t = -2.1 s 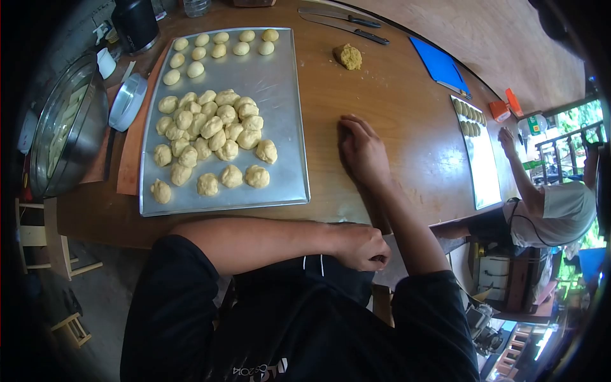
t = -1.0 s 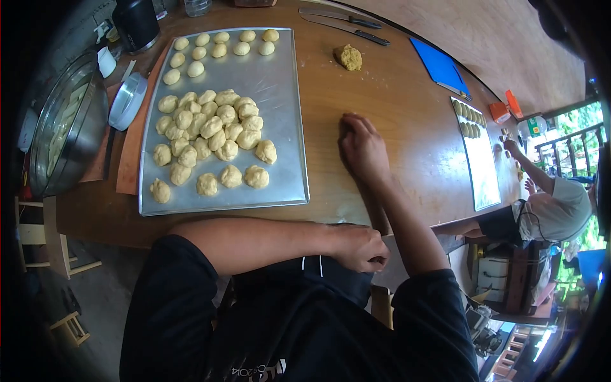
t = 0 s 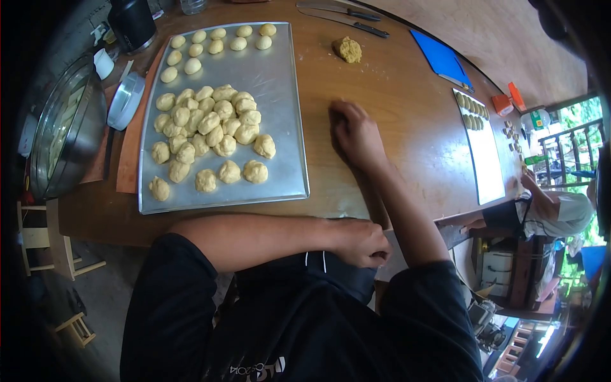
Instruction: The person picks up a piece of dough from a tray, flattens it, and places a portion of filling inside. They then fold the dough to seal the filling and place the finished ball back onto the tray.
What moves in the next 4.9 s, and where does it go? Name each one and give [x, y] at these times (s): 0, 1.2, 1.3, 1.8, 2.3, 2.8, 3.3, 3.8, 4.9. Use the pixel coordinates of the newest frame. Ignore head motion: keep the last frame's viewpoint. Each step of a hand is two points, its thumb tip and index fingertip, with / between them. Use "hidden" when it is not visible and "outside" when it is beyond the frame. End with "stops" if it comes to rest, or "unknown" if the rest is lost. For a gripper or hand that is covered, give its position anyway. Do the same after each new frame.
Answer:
right hand: [345, 119]/[340, 105] [348, 119]/[344, 106] [348, 107]/[346, 94] [339, 114]/[336, 101] [354, 115]/[352, 101] [345, 110]/[342, 96] [341, 120]/[337, 104] [346, 106]/[344, 93] [352, 106]/[347, 93]

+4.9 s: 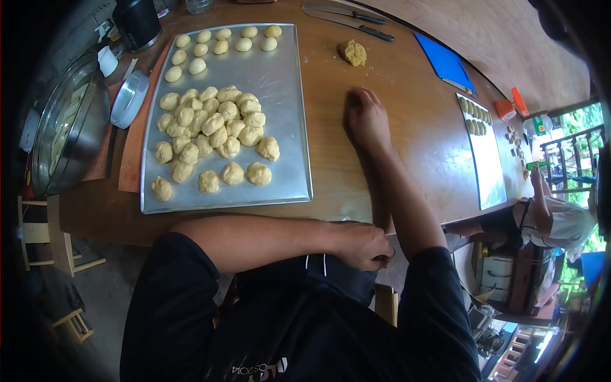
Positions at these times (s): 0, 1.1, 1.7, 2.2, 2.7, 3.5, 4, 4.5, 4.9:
smooth round dough ball: hidden hidden [359, 127] [358, 132] [375, 111] [339, 110] [338, 107] [323, 98] [255, 77]
left hand: [381, 267]/[380, 265] [381, 267]/[380, 265] [382, 267]/[380, 264] [392, 267]/[392, 263] [371, 130]/[370, 96] [332, 126]/[341, 94] [331, 122]/[347, 93] [326, 109]/[324, 83] [265, 86]/[251, 70]
right hand: [356, 109]/[352, 96] [350, 106]/[347, 93] [367, 114]/[365, 94] [359, 143]/[365, 126] [365, 131]/[398, 86] [354, 127]/[361, 102] [357, 124]/[361, 97] [365, 101]/[366, 82] [368, 97]/[367, 79]

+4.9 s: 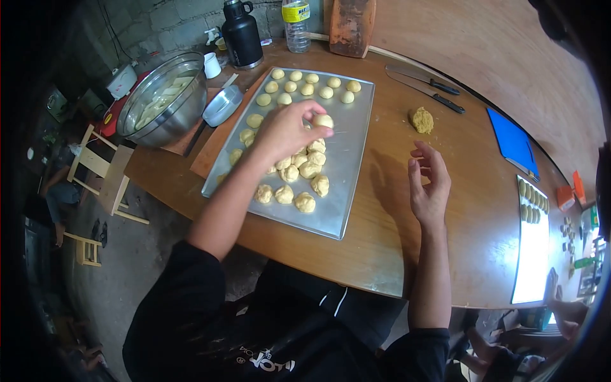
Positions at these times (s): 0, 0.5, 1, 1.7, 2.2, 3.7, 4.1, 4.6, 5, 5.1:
smooth round dough ball: [323, 122] [303, 101] stops
pale dough piece: [320, 185] [320, 185] [320, 185] [320, 185] [320, 185] [324, 190] [387, 169] [400, 172] [396, 169] [395, 168]
left hand: [329, 132]/[322, 115] [304, 110]/[308, 91] [292, 106]/[307, 91] [304, 95]/[316, 76] [470, 222]/[472, 171] [326, 186]/[330, 176] [388, 179]/[386, 163] [397, 187]/[400, 164] [393, 174]/[395, 161] [394, 175]/[396, 158]
right hand: [413, 160]/[415, 143] [413, 160]/[416, 144] [412, 161]/[415, 145] [435, 154]/[421, 138] [484, 168]/[445, 133] [403, 174]/[408, 149] [386, 181]/[389, 164] [400, 179]/[406, 161] [392, 181]/[399, 165] [395, 180]/[401, 164]

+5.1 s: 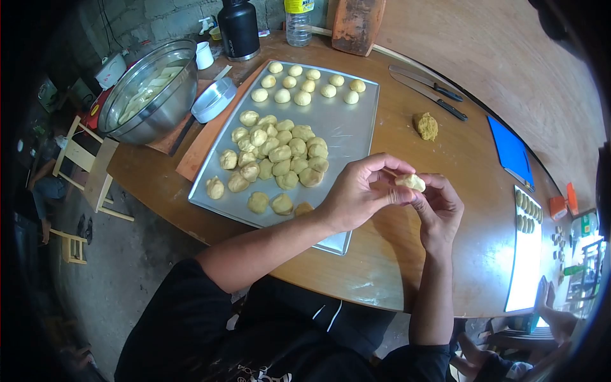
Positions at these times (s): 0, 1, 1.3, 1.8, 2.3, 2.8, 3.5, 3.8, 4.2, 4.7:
pale dough piece: [410, 182] [409, 182] [404, 181] [415, 175] [417, 176] [419, 176] [417, 176] [415, 176] [425, 177] [413, 182]
left hand: [412, 192]/[413, 172] [406, 182]/[405, 176] [404, 173]/[405, 179] [339, 106]/[350, 82] [333, 102]/[355, 89] [328, 98]/[345, 79] [265, 69]/[276, 56] [267, 68]/[276, 54] [416, 187]/[415, 153] [415, 195]/[413, 183]
right hand: [408, 196]/[415, 179] [403, 194]/[407, 177] [404, 194]/[405, 177] [418, 178]/[421, 174] [419, 180]/[422, 175] [421, 179]/[423, 175] [419, 180]/[422, 176] [419, 180]/[422, 176] [432, 178]/[429, 171] [424, 191]/[421, 175]

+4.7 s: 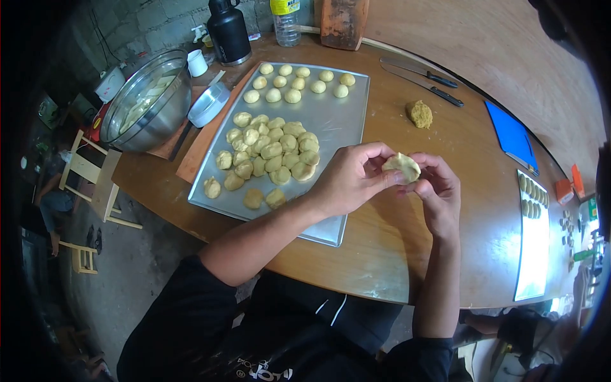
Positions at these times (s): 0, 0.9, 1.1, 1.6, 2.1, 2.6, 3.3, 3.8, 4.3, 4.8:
pale dough piece: [402, 168] [397, 166] [398, 169] [404, 172] [403, 171] [394, 167] [400, 173] [402, 170] [399, 176] [392, 186]
left hand: [403, 180]/[402, 169] [393, 157]/[397, 162] [400, 170]/[403, 165] [398, 176]/[404, 165] [397, 168]/[402, 159] [391, 152]/[394, 160] [400, 176]/[402, 165] [401, 172]/[401, 160] [400, 181]/[403, 169] [396, 183]/[395, 178]
right hand: [412, 175]/[409, 160] [405, 174]/[404, 163] [407, 171]/[403, 163] [415, 163]/[409, 161] [414, 164]/[406, 162] [404, 171]/[400, 163] [414, 165]/[404, 168] [409, 171]/[403, 166] [415, 163]/[409, 164] [433, 133]/[434, 132]

